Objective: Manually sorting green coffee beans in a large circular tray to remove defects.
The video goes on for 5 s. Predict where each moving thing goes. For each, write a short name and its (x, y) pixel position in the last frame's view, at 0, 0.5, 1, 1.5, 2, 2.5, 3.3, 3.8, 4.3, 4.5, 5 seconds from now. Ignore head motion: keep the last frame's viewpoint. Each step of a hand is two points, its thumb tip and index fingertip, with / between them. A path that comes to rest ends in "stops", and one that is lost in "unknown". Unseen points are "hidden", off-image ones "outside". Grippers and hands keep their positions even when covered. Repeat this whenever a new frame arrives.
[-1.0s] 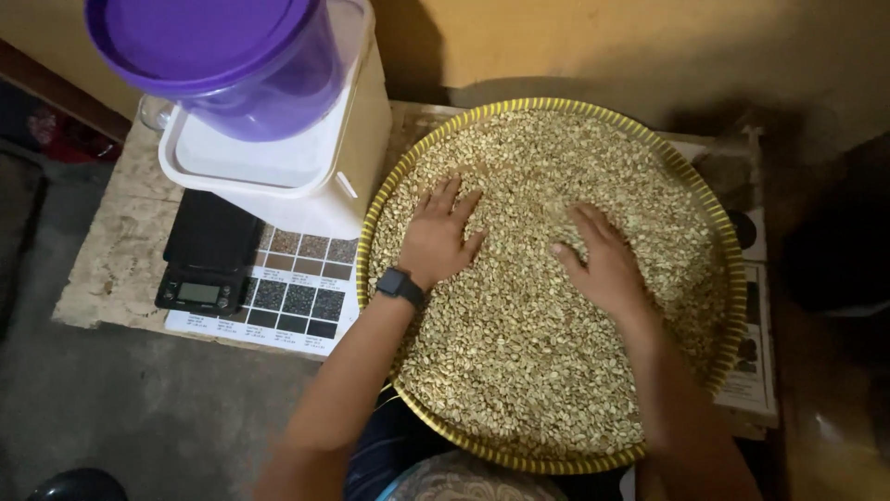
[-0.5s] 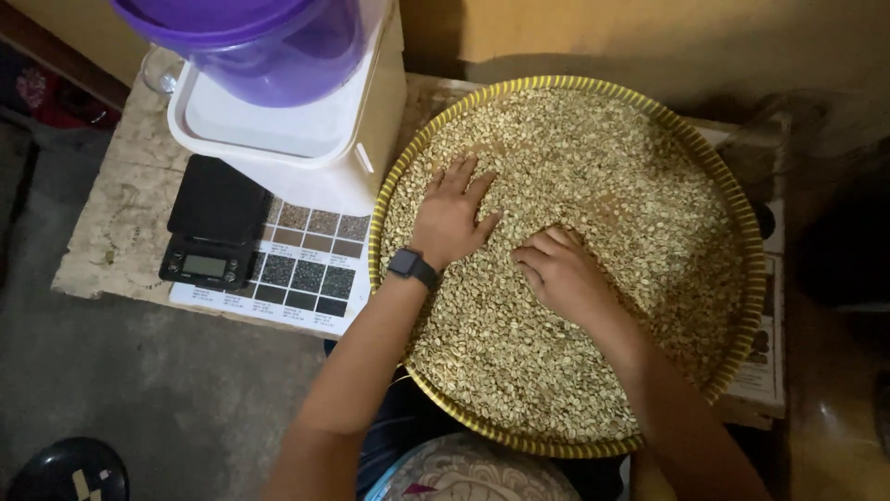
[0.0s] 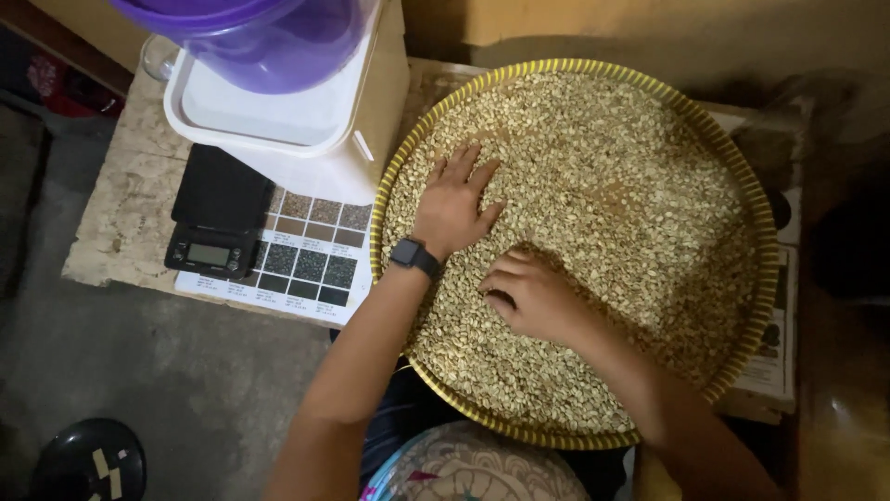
green coffee beans: (572, 252) (572, 252) (572, 252) (572, 252) (572, 252) (575, 269) (575, 267) (575, 270) (575, 269) (580, 271) (573, 276)
left hand: (501, 208)/(494, 165) (501, 209)/(495, 165) (501, 209)/(494, 166) (504, 210)/(496, 166) (504, 211)/(498, 166) (500, 204)/(494, 162) (490, 185)/(490, 159) (486, 186)/(483, 154) (559, 239)/(531, 176) (636, 293)/(603, 222) (655, 272)/(646, 212)
right hand: (493, 297)/(489, 293) (488, 296)/(487, 290) (490, 292)/(492, 291) (738, 163)/(744, 160) (702, 149)/(703, 143) (547, 189)/(548, 148) (505, 280)/(489, 235) (550, 190)/(553, 151) (606, 216)/(600, 194) (625, 212)/(623, 194) (638, 213)/(639, 198)

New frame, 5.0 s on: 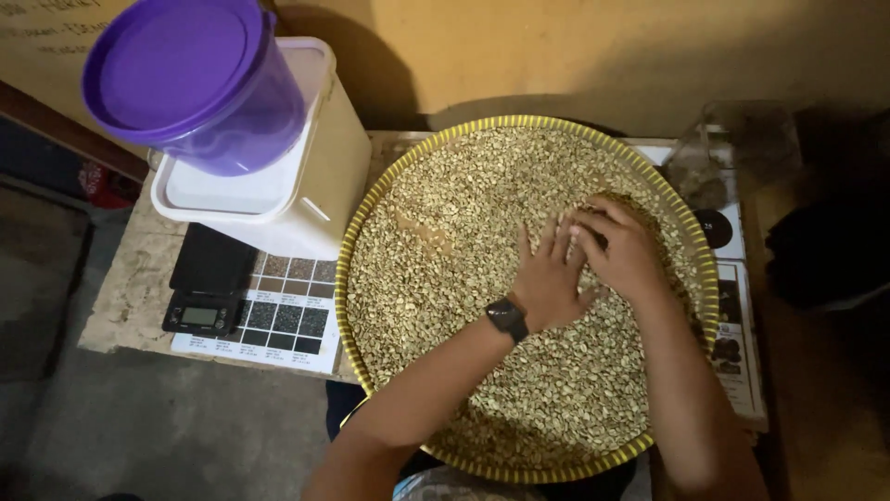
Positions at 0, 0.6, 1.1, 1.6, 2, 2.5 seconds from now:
left hand: (600, 284)/(586, 230) (503, 245)/(478, 199) (456, 264)/(434, 217) stops
right hand: (576, 231)/(576, 217) (574, 225)/(581, 208) (545, 237)/(565, 199) (492, 272)/(489, 233) (447, 214)/(440, 204) (456, 217)/(457, 212)

